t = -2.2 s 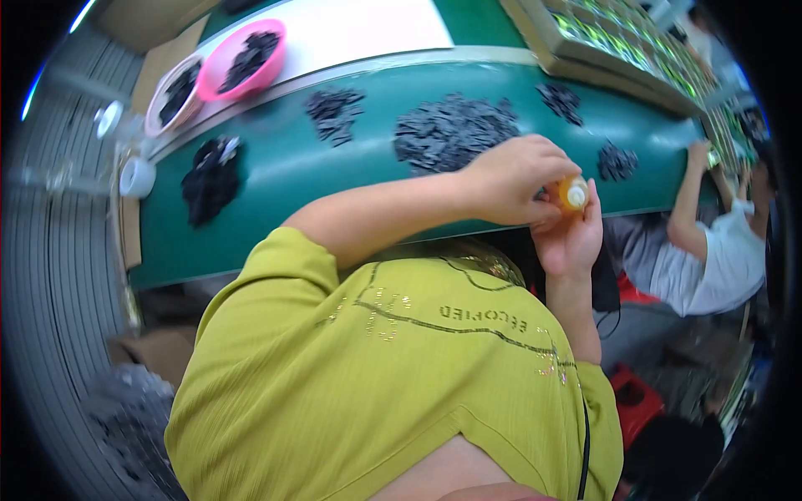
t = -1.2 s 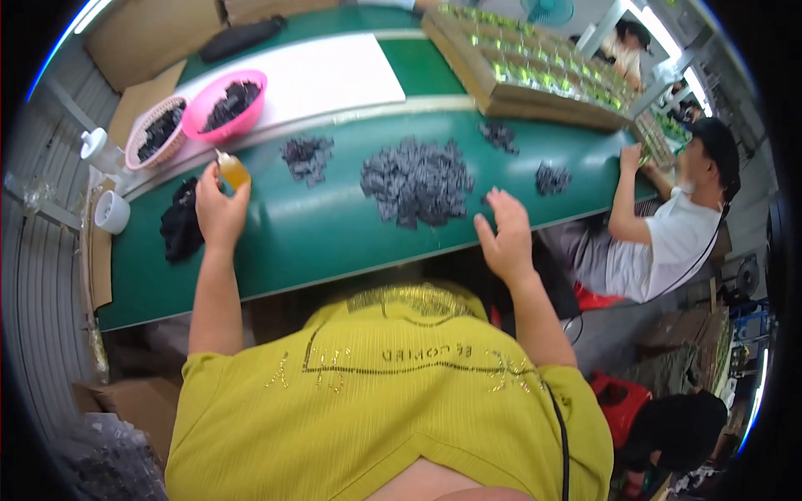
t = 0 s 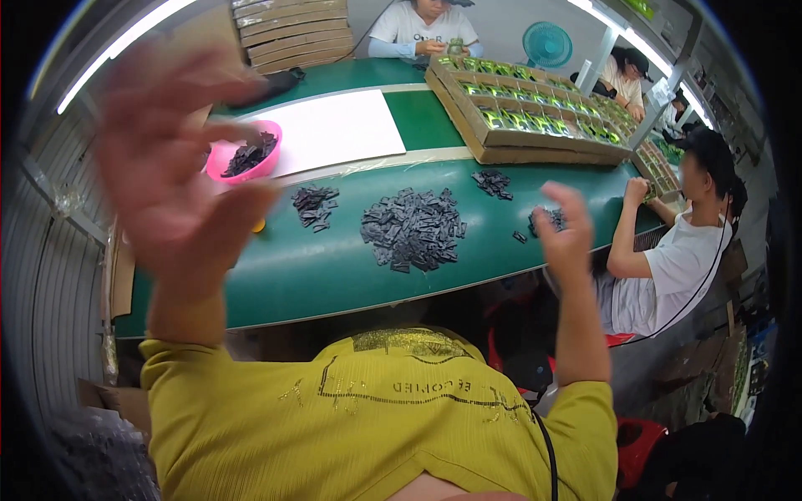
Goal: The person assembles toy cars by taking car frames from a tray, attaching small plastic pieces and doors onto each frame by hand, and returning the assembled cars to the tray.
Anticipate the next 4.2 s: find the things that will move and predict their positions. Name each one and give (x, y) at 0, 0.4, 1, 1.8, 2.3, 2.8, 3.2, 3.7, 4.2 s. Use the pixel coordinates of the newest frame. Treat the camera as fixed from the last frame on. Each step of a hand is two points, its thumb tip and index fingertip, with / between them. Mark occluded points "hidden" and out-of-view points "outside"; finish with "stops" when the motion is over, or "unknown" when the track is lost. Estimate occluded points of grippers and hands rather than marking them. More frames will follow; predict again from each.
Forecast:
lime green toy car frame: hidden hidden hidden hidden hidden (524, 76) (524, 76) (524, 76) (484, 96)
left hand: (266, 181)/(182, 52) (317, 80)/outside unknown
right hand: (541, 212)/(547, 190) (690, 215)/(685, 144) (693, 138)/(694, 76) (728, 283)/(742, 236) (707, 210)/(715, 174) (647, 102)/(651, 77) (622, 86)/(630, 69) (577, 81)/(589, 68) (479, 130)/(490, 123)

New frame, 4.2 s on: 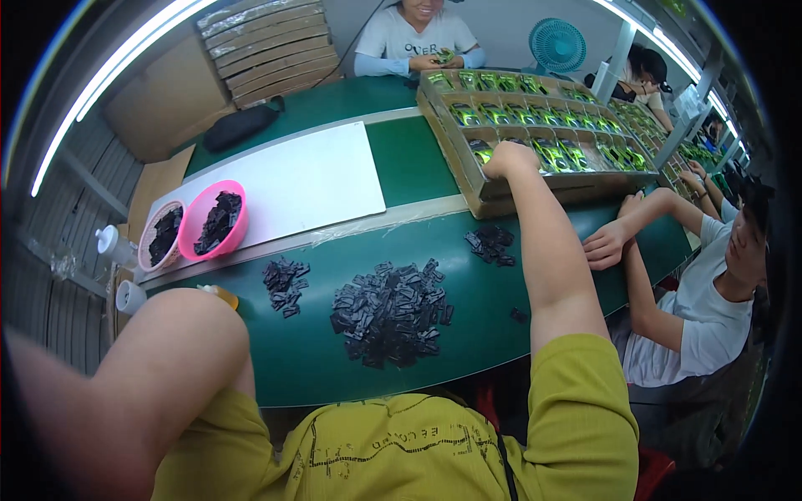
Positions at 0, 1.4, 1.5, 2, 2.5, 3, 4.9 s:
lime green toy car frame: (482, 153) (426, 333) (431, 326) (467, 283) (476, 286) (447, 258) (487, 333)
right hand: (485, 172)/(500, 160) (462, 286)/(447, 280) (465, 266)/(452, 260) (465, 269)/(452, 262) (482, 255)/(472, 250) (470, 255)/(453, 251) unknown

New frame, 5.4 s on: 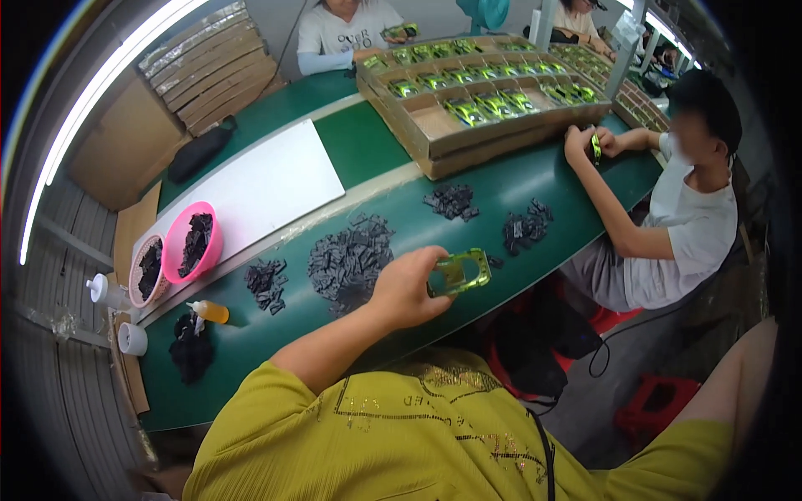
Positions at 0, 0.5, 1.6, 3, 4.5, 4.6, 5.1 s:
small black plastic piece: (495, 262) (495, 262) (491, 253) (434, 259) hidden hidden hidden
left hand: (449, 294)/(444, 255) (450, 288)/(453, 251) (425, 277)/(426, 265) (437, 267)/(435, 256) (443, 273)/(436, 272) (457, 283)/(445, 272) (453, 296)/(457, 262)

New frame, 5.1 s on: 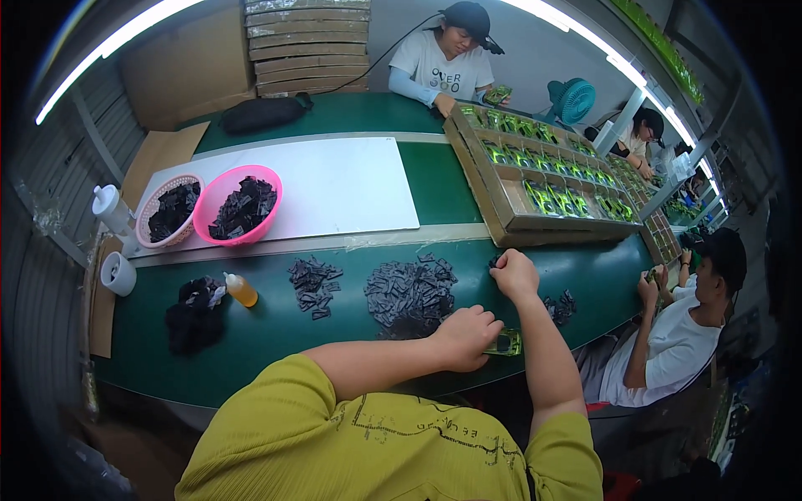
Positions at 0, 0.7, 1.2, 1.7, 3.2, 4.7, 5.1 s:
lime green toy car frame: (503, 342) (496, 337) (494, 333) (490, 339) (488, 326) (495, 340) (492, 341)
small black plastic piece: (495, 262) (512, 322) (506, 330) (501, 340) hidden hidden (490, 351)
left hand: (483, 356)/(496, 327) (476, 350)/(487, 319) (478, 346)/(490, 316) (474, 349)/(490, 317) (476, 331)/(495, 311) (474, 343)/(484, 336) (477, 341)/(481, 339)
right hand: (495, 273)/(502, 267) (509, 327)/(516, 324) (503, 339)/(510, 332) (503, 348)/(507, 341) (500, 340)/(495, 339) (494, 353)/(499, 331) (507, 350)/(501, 341)

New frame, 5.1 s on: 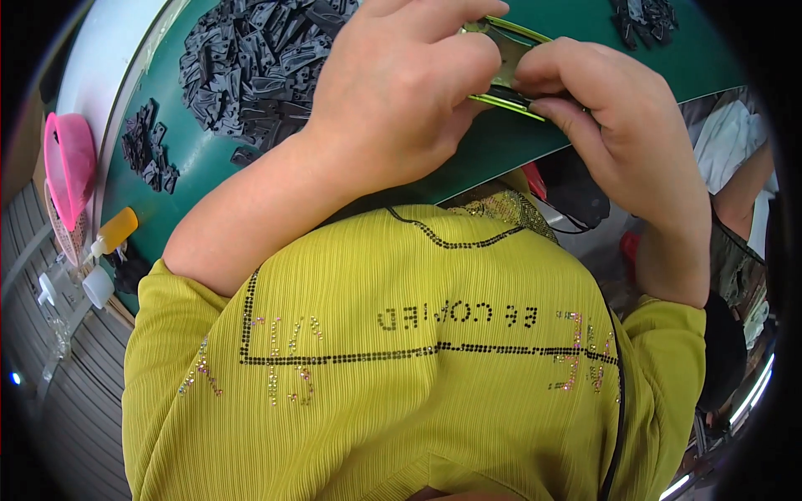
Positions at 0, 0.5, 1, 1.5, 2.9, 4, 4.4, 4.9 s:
lime green toy car frame: (506, 66) (508, 61) (510, 62) (508, 50) (475, 190) (503, 135) (415, 14) (413, 13)
small black plastic piece: (506, 94) (503, 82) (493, 82) hidden hidden hidden hidden hidden
left hand: (469, 65)/(470, 66) (465, 62)/(475, 59) (461, 60)/(486, 50) (483, 77)/(493, 65) (400, 73)/(491, 21) (415, 8)/(460, 8) outside outside
right hand: (552, 89)/(530, 68) (547, 82)/(534, 68) (550, 98)/(536, 90) (523, 95)/(499, 47) (511, 107)/(495, 65) (519, 36)/(499, 13) (465, 93)/(463, 71) (448, 84)/(431, 58)

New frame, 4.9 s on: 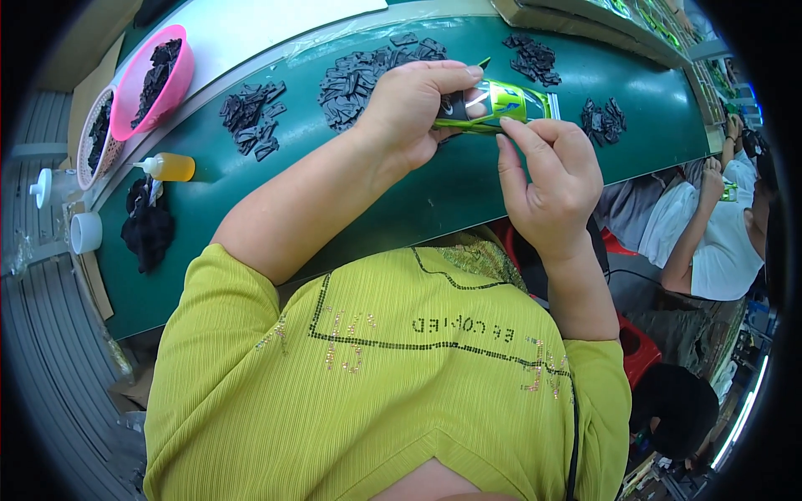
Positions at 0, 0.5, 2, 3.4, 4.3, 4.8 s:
lime green toy car frame: (496, 106) (485, 85) (486, 72) (514, 126) (501, 110) (501, 118)
left hand: (469, 67)/(473, 70) (465, 51)/(445, 58) (446, 30)/(444, 44) (478, 74)/(455, 95) (469, 67)/(462, 83) (470, 79)/(461, 91)
right hand: (506, 140)/(508, 123) (492, 136)/(499, 115) (473, 134)/(488, 118) (491, 148)/(479, 169) (492, 169)/(510, 163) (479, 161)/(489, 152)

